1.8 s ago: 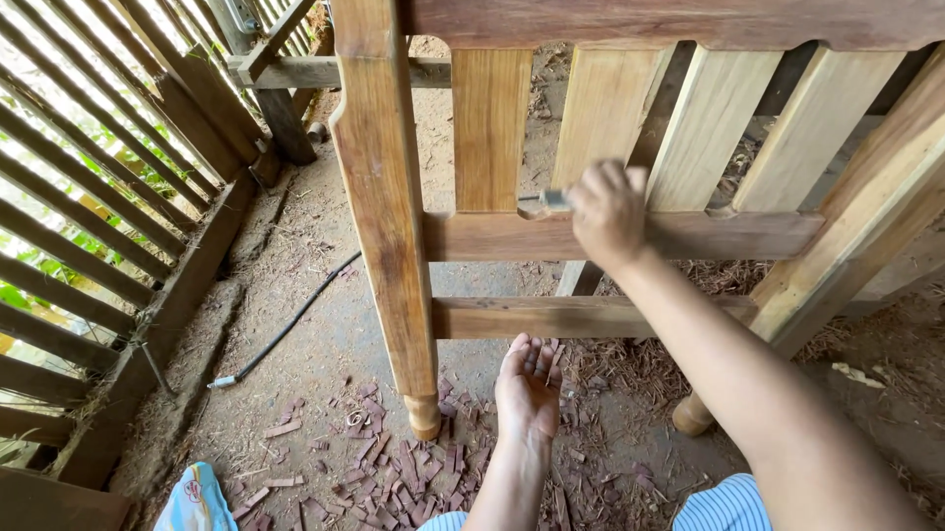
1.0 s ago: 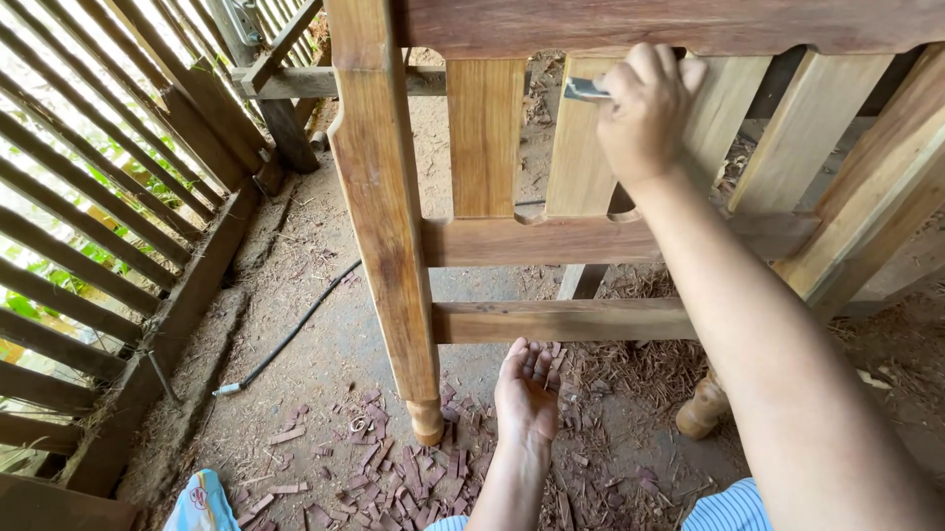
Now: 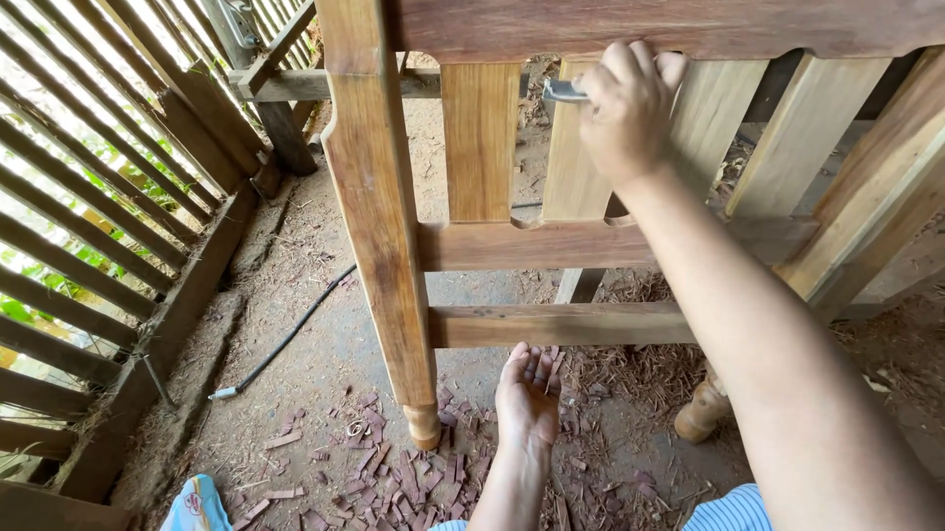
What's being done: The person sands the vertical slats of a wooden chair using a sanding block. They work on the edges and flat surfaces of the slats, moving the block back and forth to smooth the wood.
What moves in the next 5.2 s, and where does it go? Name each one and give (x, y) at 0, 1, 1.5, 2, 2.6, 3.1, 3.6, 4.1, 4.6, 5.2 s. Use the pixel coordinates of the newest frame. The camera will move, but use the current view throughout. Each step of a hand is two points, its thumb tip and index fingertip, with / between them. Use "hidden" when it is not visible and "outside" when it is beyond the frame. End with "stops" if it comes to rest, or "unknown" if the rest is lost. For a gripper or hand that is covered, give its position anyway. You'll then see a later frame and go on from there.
dark gray sanding block: (570, 91) (606, 89) (599, 108) (587, 207) (578, 210) (495, 188) (496, 213) (492, 215) (474, 209) (458, 139)
left hand: (518, 356)/(523, 342) (515, 356)/(521, 342) (516, 354)/(522, 339) (513, 354)/(520, 339) (447, 336)/(449, 325) (408, 342)/(411, 356) (424, 315)/(375, 305) stops
right hand: (578, 82)/(581, 103) (618, 83)/(623, 105) (617, 86)/(614, 112) (602, 186)/(594, 201) (593, 187)/(582, 202) (496, 167)/(507, 188) (500, 178)/(512, 196) (498, 187)/(508, 207) (468, 187)/(480, 200) (455, 119)/(468, 136)

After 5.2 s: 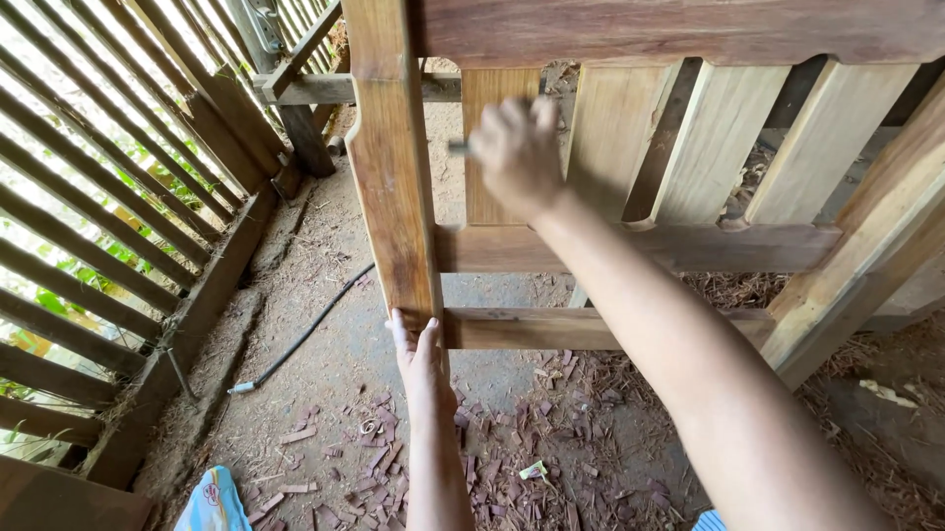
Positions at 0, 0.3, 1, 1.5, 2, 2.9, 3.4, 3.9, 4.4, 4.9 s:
dark gray sanding block: (468, 146) (462, 224) (490, 137) (477, 133) (477, 138) (477, 146) (478, 175) (509, 116) (508, 129) (513, 205)
left hand: (432, 323)/(390, 310) (431, 324)/(392, 309) (429, 324)/(388, 314) (428, 324)/(386, 315) (426, 323)/(387, 316) (427, 322)/(392, 313) (426, 326)/(398, 309) (439, 326)/(402, 315) (442, 324)/(409, 308) (539, 279)/(514, 234)
right hand: (466, 127)/(478, 143) (458, 206)/(472, 211) (474, 164)/(471, 162) (465, 160)/(468, 154) (468, 162)/(480, 156) (461, 167)/(464, 159) (478, 196)/(484, 191) (478, 221)/(483, 129) (471, 234)/(472, 152) (543, 258)/(506, 232)

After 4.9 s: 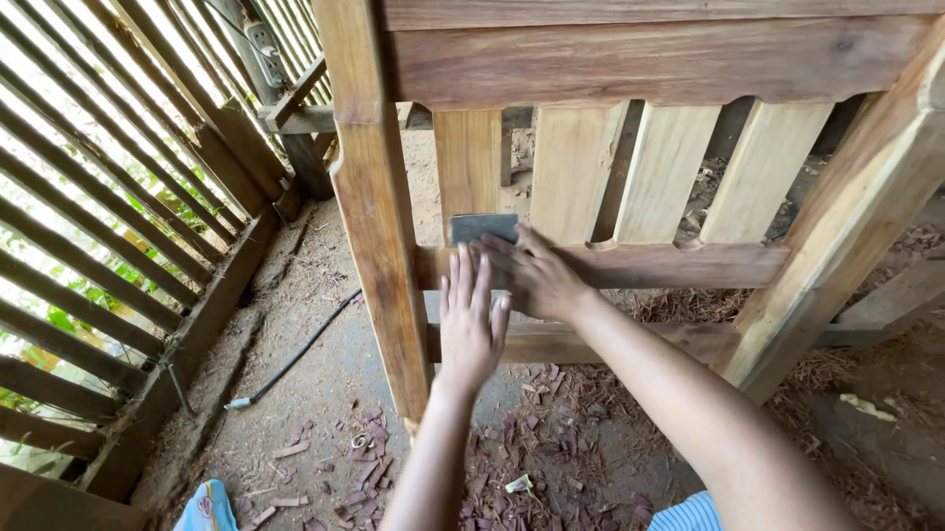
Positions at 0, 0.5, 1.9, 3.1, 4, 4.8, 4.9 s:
dark gray sanding block: (483, 230) (490, 217) (462, 150) (478, 223) (474, 146) (486, 191) (487, 193)
left hand: (501, 297)/(478, 256) (533, 271)/(501, 216) (529, 195)/(475, 145) (533, 255)/(491, 213) (544, 190)/(489, 140) (511, 214)/(499, 178) (508, 207)/(498, 173)
right hand: (512, 278)/(476, 255) (576, 234)/(587, 187) (663, 181)/(690, 174) stops

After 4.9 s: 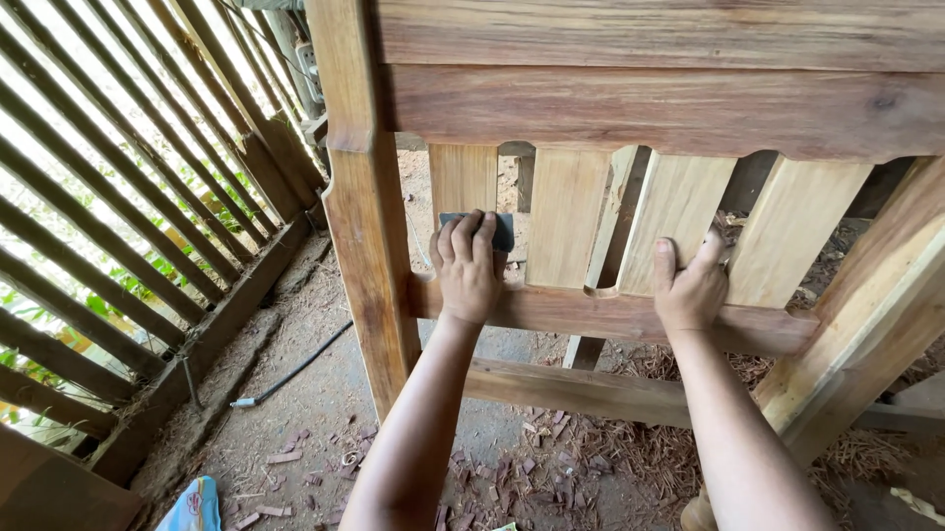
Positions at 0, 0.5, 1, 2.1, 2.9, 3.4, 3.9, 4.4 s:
dark gray sanding block: (477, 232) (468, 223) (466, 200) (455, 162) (433, 166) (469, 162) (476, 172) (481, 175)
left hand: (499, 247)/(488, 214) (474, 230)/(477, 212) (469, 220)/(479, 195) (464, 178)/(470, 151) (442, 176)/(447, 151) (488, 178)/(489, 154) (490, 195)/(493, 167) (493, 195)/(500, 166)

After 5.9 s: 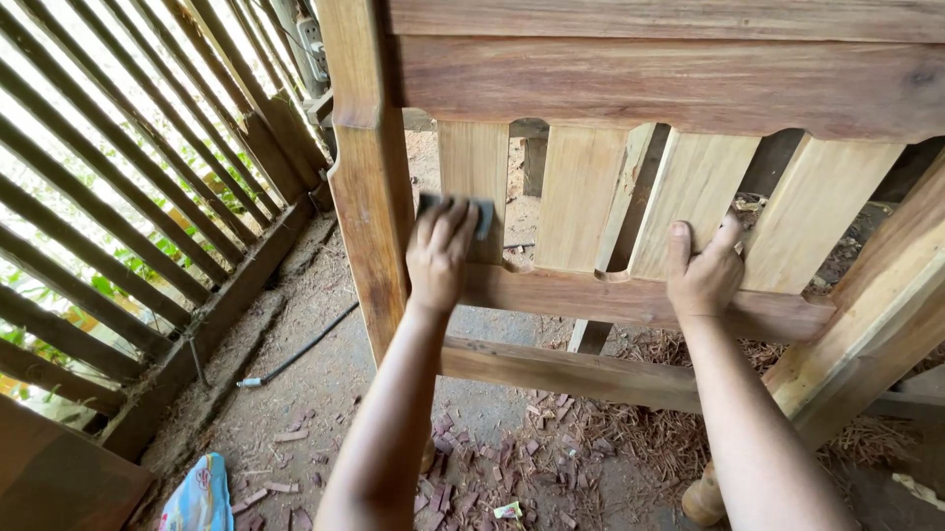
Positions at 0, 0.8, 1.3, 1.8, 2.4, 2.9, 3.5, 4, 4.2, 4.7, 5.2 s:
dark gray sanding block: (456, 215) (469, 149) (476, 151) (475, 207) (474, 273) (464, 236) (450, 189) (440, 251) (447, 176) (448, 192) (449, 191)
left hand: (462, 225)/(471, 199) (485, 174)/(490, 146) (493, 178)/(497, 153) (495, 223)/(498, 200) (476, 287)/(488, 271) (479, 370)/(486, 365) (419, 340)/(351, 321) (416, 346)/(352, 325) (414, 347)/(352, 326) (415, 348)/(356, 331) (415, 350)/(356, 332)
right hand: (686, 218)/(714, 215) (682, 217)/(710, 212) (683, 216)/(708, 212) (682, 216)/(710, 211) (680, 220)/(710, 213) (492, 386)/(470, 350) (452, 194)/(442, 177) (436, 237)/(442, 238) (439, 179)/(448, 181) (442, 191)/(449, 194) (450, 186)/(461, 202)

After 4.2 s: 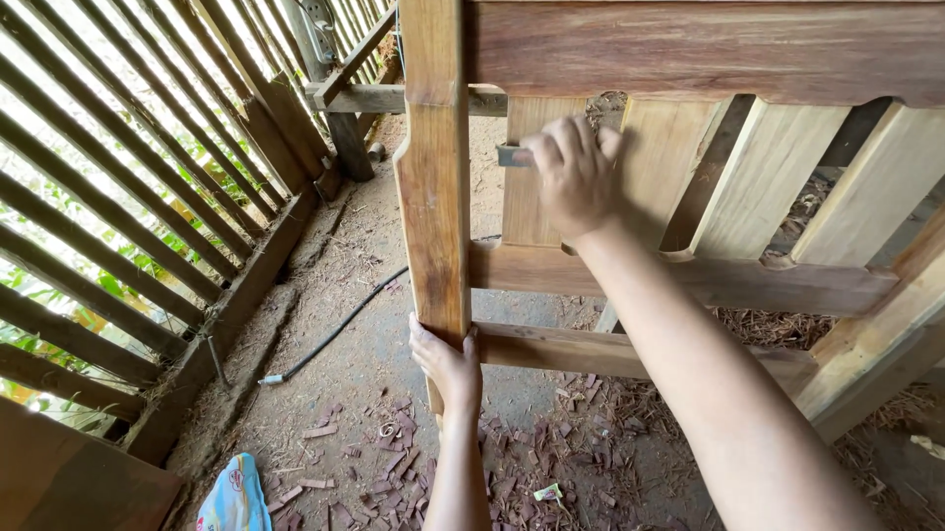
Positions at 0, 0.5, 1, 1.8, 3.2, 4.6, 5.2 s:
dark gray sanding block: (518, 156) (519, 173) (517, 172) (527, 248) (514, 212) (535, 248) (532, 186)
right hand: (510, 159)/(520, 162) (513, 172)/(520, 175) (520, 167)/(530, 184) (521, 240)/(531, 248) (522, 190)/(524, 208) (544, 236)/(536, 248) (529, 176)/(535, 185)

